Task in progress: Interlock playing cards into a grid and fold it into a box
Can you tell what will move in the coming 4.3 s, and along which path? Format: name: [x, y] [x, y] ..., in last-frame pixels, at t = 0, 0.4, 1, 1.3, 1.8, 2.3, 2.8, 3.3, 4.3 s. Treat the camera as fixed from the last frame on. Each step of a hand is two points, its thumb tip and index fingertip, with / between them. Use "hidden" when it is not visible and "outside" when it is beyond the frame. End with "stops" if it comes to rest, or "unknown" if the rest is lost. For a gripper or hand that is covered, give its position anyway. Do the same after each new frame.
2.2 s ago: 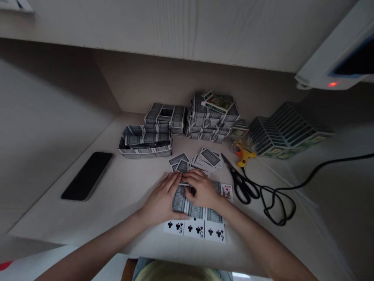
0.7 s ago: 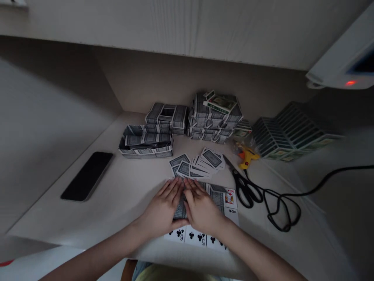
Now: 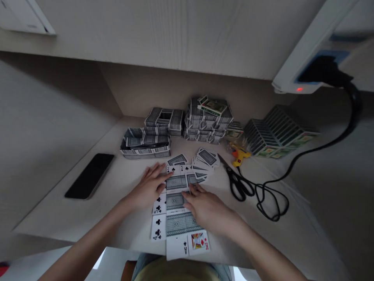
interlocked playing card grid: [181, 203] [182, 200] [183, 190] [186, 198] [188, 199] [191, 196] [189, 195] [190, 203] [191, 203]
left hand: [164, 184]/[173, 174] [180, 188]/[178, 164] [183, 163]/[183, 151] [185, 170]/[181, 166] [185, 169]/[180, 172] [185, 167]/[184, 166] [184, 166]/[186, 161] [183, 168]/[185, 165] [188, 170]/[191, 176]
right hand: [186, 204]/[183, 195] [190, 183]/[193, 167] [191, 171]/[191, 165] [191, 174]/[189, 169] [190, 177]/[189, 168] [199, 175]/[192, 168] [193, 172]/[193, 170] [192, 176]/[192, 175] [193, 174]/[192, 177]

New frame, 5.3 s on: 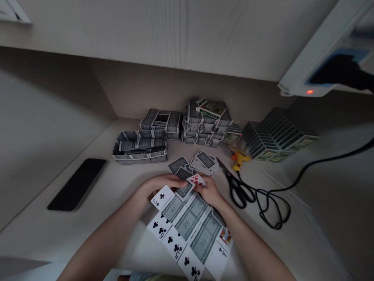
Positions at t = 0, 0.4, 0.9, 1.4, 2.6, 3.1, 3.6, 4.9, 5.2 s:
interlocked playing card grid: [191, 219] [191, 221] [192, 224] [192, 226] [187, 181] [182, 174] [186, 177] [188, 186] [187, 210]
left hand: [188, 186]/[185, 194] [188, 189]/[183, 194] [190, 192]/[182, 196] [190, 192]/[180, 195] [168, 162]/[172, 162] [163, 159]/[166, 158] [169, 159]/[170, 164] [169, 178]/[174, 166] [176, 185]/[185, 176]
right hand: [191, 185]/[192, 188] [190, 187]/[190, 187] [190, 186]/[193, 188] [187, 184]/[191, 189] [232, 160]/[206, 166] [207, 178]/[204, 170] [206, 172]/[205, 170] [208, 179]/[208, 177] [203, 189]/[201, 186]

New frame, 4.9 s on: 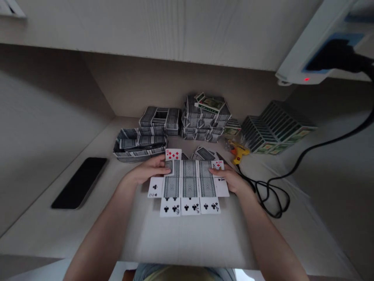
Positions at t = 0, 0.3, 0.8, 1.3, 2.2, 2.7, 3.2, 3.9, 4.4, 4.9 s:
interlocked playing card grid: [189, 180] [189, 203] [187, 211] [186, 186] [194, 201] [195, 161] [196, 157] [198, 161] stops
left hand: [170, 172]/[175, 161] [177, 178]/[186, 170] [191, 183]/[198, 169] [176, 168]/[180, 157] [182, 178]/[182, 172] [172, 158]/[171, 153] [172, 155]/[171, 150] [167, 158]/[178, 161] [184, 162]/[189, 162] [176, 155]/[188, 160]
right hand: [209, 172]/[208, 171] [204, 183]/[202, 179] [201, 178]/[196, 173] [205, 175]/[201, 163] [202, 173]/[202, 170] [231, 155]/[215, 157] [217, 173]/[204, 164] [205, 170]/[203, 161] [203, 173]/[202, 164] [205, 169]/[204, 160]

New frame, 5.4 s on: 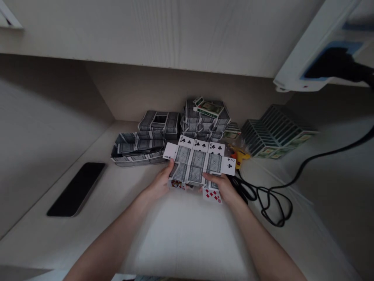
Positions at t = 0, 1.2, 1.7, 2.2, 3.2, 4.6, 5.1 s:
left hand: [175, 160]/[188, 166] [179, 169]/[186, 167] [180, 167]/[185, 168] [174, 164]/[181, 165] [176, 176]/[182, 170] [180, 174]/[179, 176] [180, 175]/[178, 178]

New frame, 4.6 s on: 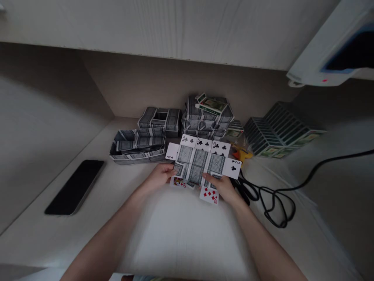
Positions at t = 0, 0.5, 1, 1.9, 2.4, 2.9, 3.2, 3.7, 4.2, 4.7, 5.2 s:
interlocked playing card grid: [198, 166] [199, 168] [200, 166] [195, 169] [190, 175] [191, 175] [193, 174] [191, 175] [192, 174] [191, 175] [195, 171]
left hand: [181, 173]/[180, 175] [180, 175]/[178, 178] [180, 166]/[177, 175] [160, 151]/[175, 146] [179, 166]/[183, 162] [168, 156]/[180, 160] [170, 155]/[185, 160] [172, 156]/[181, 161] [171, 157]/[178, 159] [173, 158]/[177, 162] [174, 159]/[179, 162]

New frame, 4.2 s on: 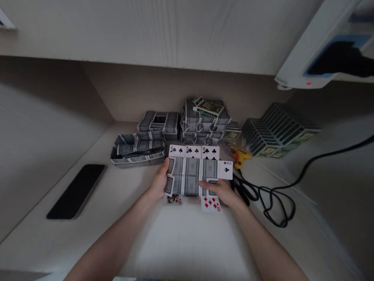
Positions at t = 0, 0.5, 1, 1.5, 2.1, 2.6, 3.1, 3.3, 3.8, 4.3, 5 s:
interlocked playing card grid: [192, 176] [191, 176] [194, 172] [193, 173] [189, 172] [190, 167] [194, 159] [193, 160] [203, 157] [203, 156] [200, 157]
left hand: [171, 159]/[178, 161] [172, 160]/[177, 164] [174, 161]/[178, 164] [174, 162]/[176, 164] [168, 160]/[171, 157] [170, 161]/[169, 157] [172, 164]/[172, 153] [175, 173]/[176, 156] [187, 183]/[188, 164] [177, 168]/[188, 168] [187, 174]/[193, 172]
right hand: [200, 185]/[199, 180] [199, 185]/[199, 180] [202, 182]/[201, 177] [201, 183]/[200, 180] [204, 175]/[201, 165] [226, 161]/[208, 164] [201, 180]/[196, 177] [206, 175]/[202, 170] [201, 177]/[209, 161] [203, 175]/[207, 163] [203, 174]/[207, 162]

